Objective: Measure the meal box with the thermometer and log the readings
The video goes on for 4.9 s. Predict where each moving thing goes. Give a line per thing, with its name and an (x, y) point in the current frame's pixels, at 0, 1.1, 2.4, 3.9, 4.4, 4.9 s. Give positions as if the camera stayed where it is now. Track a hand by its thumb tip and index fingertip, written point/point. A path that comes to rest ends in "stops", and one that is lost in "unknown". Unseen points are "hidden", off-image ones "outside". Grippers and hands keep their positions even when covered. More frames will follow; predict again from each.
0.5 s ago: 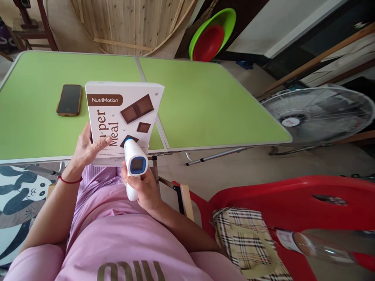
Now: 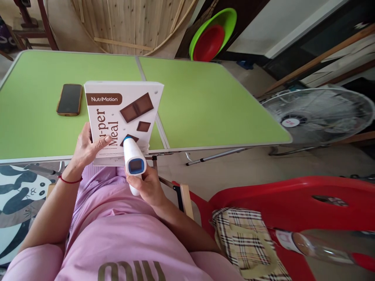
white NutriMotion meal box: (122, 117) (122, 117) (112, 56) (119, 89) hidden hidden
white and blue infrared thermometer: (134, 162) (134, 162) (179, 100) (150, 120) stops
black pen: hidden hidden (127, 125) (121, 131) (159, 135) (152, 142)
left hand: (111, 137)/(103, 126) (113, 138)/(104, 127) (103, 88)/(96, 76) (114, 118)/(111, 98) unknown
right hand: (125, 176)/(128, 176) (124, 177)/(125, 173) (162, 112)/(168, 101) (137, 133)/(134, 131) (147, 133)/(148, 134) (141, 139)/(142, 142)

